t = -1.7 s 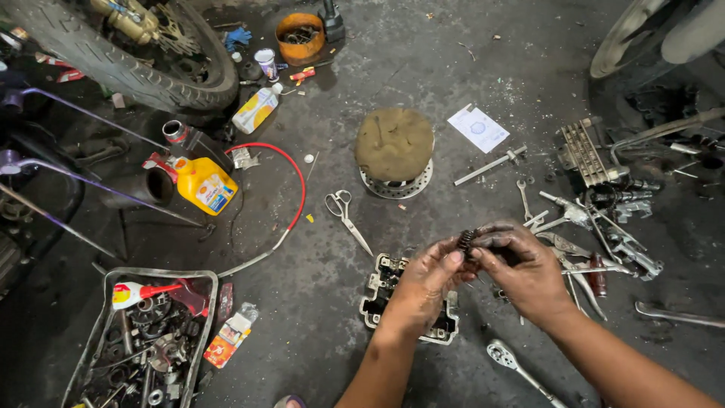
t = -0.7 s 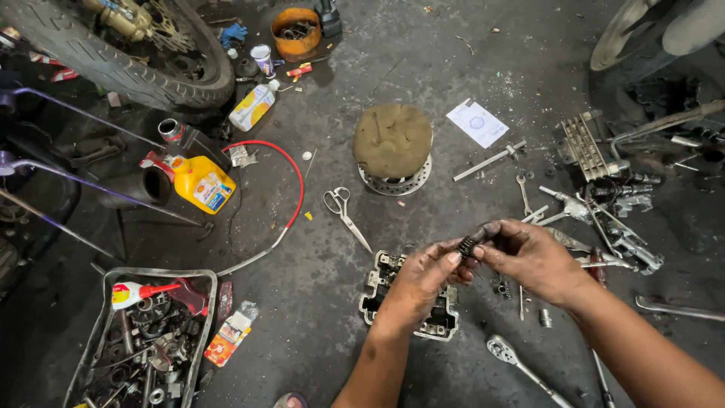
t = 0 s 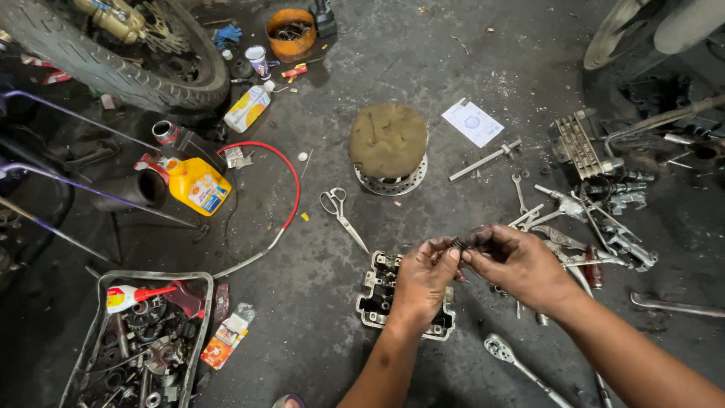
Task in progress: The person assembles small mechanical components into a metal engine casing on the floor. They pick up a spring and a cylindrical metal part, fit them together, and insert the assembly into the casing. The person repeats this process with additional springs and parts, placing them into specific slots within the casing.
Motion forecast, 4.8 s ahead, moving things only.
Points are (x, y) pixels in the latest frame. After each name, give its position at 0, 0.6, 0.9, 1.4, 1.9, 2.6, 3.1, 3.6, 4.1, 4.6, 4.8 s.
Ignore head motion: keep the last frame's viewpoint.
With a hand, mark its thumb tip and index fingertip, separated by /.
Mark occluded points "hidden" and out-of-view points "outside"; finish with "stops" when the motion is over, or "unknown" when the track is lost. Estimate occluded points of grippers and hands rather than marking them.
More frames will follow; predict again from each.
left hand: (455, 250)/(457, 244) (456, 250)/(457, 241) (454, 248)/(458, 243) (451, 246)/(457, 241) (444, 240)/(461, 259) (444, 243)/(461, 269) (446, 241)/(468, 250) (443, 238)/(460, 264) (452, 241)/(467, 268) (453, 244)/(468, 235) (444, 245)/(464, 236)
right hand: (465, 261)/(466, 247) (467, 256)/(469, 247) (465, 258)/(468, 247) (462, 248)/(464, 244) (465, 250)/(471, 245) (475, 263)/(482, 252) (469, 262)/(477, 251) (472, 253)/(479, 244) (471, 257)/(480, 250) (468, 252)/(476, 244) (462, 270)/(463, 253)

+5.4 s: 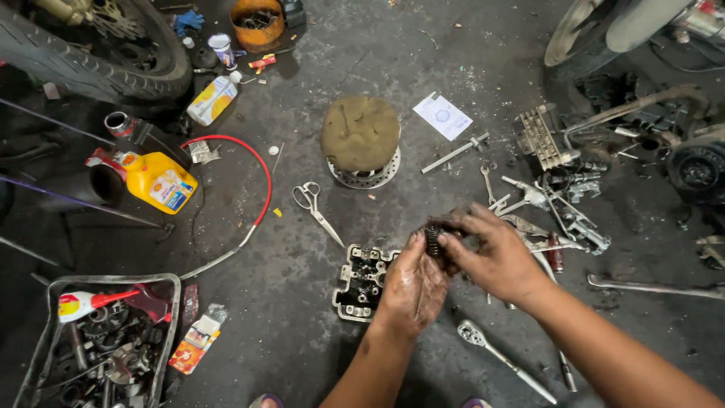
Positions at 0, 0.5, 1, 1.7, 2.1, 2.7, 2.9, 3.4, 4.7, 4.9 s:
black coil valve spring: (433, 241) (429, 235) (433, 238) (434, 239) (436, 237) (428, 233) (419, 227) (426, 225) (437, 229) (439, 229)
left hand: (421, 231)/(438, 226) (416, 228)/(428, 222) (425, 230)/(425, 232) (419, 227)/(424, 232) (424, 228)/(427, 227) (420, 224)/(444, 217) (414, 226)/(433, 216) (429, 237)/(432, 220) (440, 242)/(434, 223) (440, 244)/(433, 224)
right hand: (445, 246)/(444, 231) (434, 260)/(433, 220) (441, 257)/(435, 223) (443, 261)/(433, 219) (447, 262)/(433, 219) (442, 264)/(432, 225) (424, 279)/(418, 263) (449, 246)/(449, 234) (452, 234)/(459, 231) (450, 238)/(461, 234)

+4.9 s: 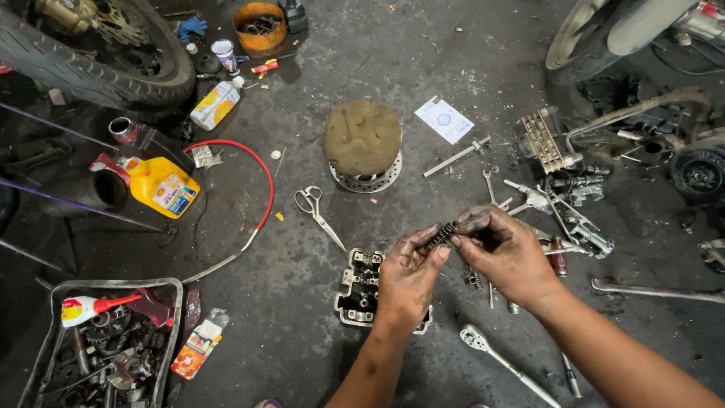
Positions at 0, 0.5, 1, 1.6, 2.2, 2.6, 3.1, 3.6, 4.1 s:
black coil valve spring: (443, 235) (446, 232) (444, 229) (459, 203) (461, 173) (485, 167) (450, 205) (439, 217) (439, 222)
left hand: (444, 249)/(437, 230) (442, 244)/(438, 227) (435, 235)/(440, 224) (463, 210)/(457, 193) (464, 170)/(462, 175) (483, 150)/(482, 155) (450, 208)/(448, 197) (426, 219)/(433, 212) (430, 219)/(424, 225)
right hand: (455, 243)/(465, 239) (458, 240)/(462, 228) (457, 237)/(457, 226) (467, 218)/(477, 209) (464, 189)/(472, 178) (483, 179)/(481, 172) (463, 222)/(459, 209) (454, 227)/(460, 224) (450, 229)/(448, 227)

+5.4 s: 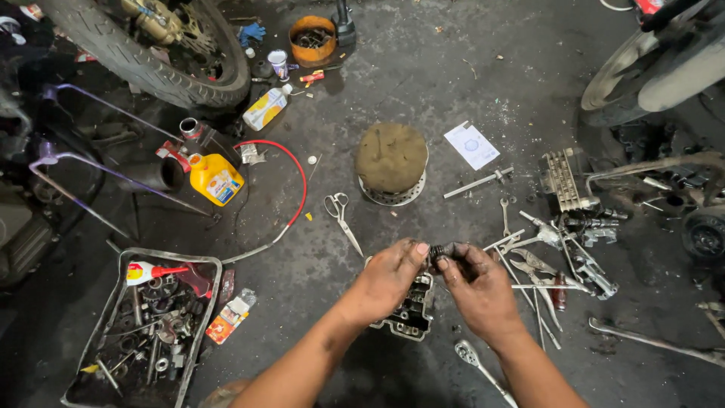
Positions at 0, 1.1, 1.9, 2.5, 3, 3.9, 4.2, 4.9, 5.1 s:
black coil valve spring: (437, 254) (422, 248) (427, 248) (424, 250) (415, 241) (447, 285) (453, 303) hidden hidden
left hand: (423, 246)/(417, 269) (412, 258)/(414, 238) (415, 255)/(419, 239) (417, 259)/(417, 235) (402, 257)/(402, 233) (380, 275)/(377, 248) (390, 275)/(388, 251) (407, 294)/(403, 294) (412, 292)/(404, 297)
right hand: (442, 265)/(444, 256) (434, 256)/(438, 253) (442, 260)/(446, 251) (438, 261)/(443, 253) (431, 243)/(439, 234) (445, 299)/(449, 285) (459, 310)/(467, 307) (419, 289)/(424, 289) (421, 297)/(424, 298)

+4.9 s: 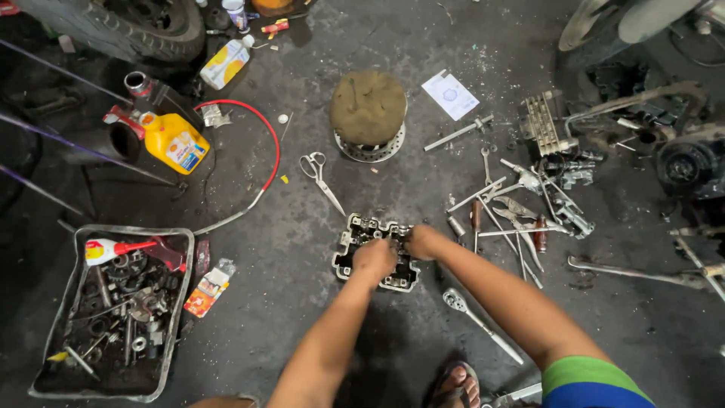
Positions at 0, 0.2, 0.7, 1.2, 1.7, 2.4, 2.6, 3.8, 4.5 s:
black coil valve spring: hidden hidden hidden hidden hidden (416, 229) (425, 223) (424, 186) (375, 196)
left hand: (394, 249)/(389, 250) (398, 247)/(391, 253) (396, 242)/(390, 250) (398, 243)/(393, 251) (396, 248)/(395, 254) (384, 229)/(386, 234) (388, 239)/(386, 234) (412, 192)/(413, 175) (378, 178)/(380, 180)
right hand: (405, 244)/(410, 245) (408, 252)/(411, 253) (398, 249)/(403, 253) (404, 241)/(405, 248) (398, 249)/(405, 249) (406, 242)/(414, 237) (417, 234)/(421, 231) (437, 197)/(439, 182) (411, 234)/(411, 230)

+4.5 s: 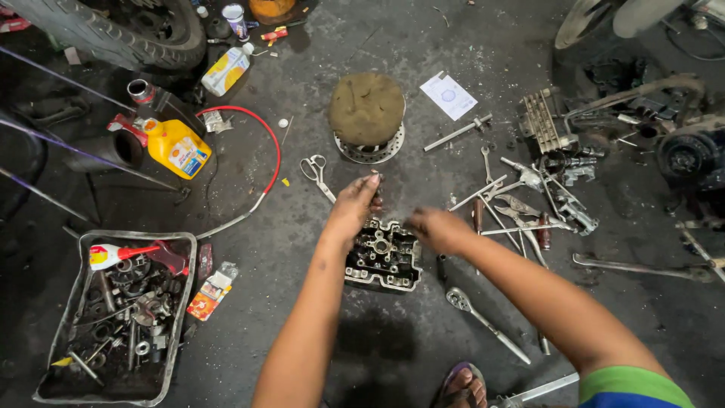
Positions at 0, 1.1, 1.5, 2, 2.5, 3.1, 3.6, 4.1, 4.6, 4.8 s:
black coil valve spring: (375, 195) (377, 198) (399, 188) (411, 185) (414, 186) (417, 184) (419, 185) (425, 179) (403, 219) (410, 222)
left hand: (378, 176)/(380, 179) (370, 173)/(383, 190) (396, 186)/(400, 165) (420, 199)/(415, 174) (417, 201)/(415, 173) (421, 199)/(421, 171) (426, 202)/(422, 172) (428, 196)/(429, 170) (413, 239)/(405, 202) (422, 241)/(416, 206)
right hand: (412, 233)/(412, 228) (409, 233)/(402, 226) (427, 183)/(429, 175) (431, 189)/(442, 185) (430, 188)/(441, 186) (430, 191)/(435, 185) (427, 189)/(433, 181) (434, 186)/(444, 180) (417, 218)/(417, 210) (419, 222)/(424, 212)

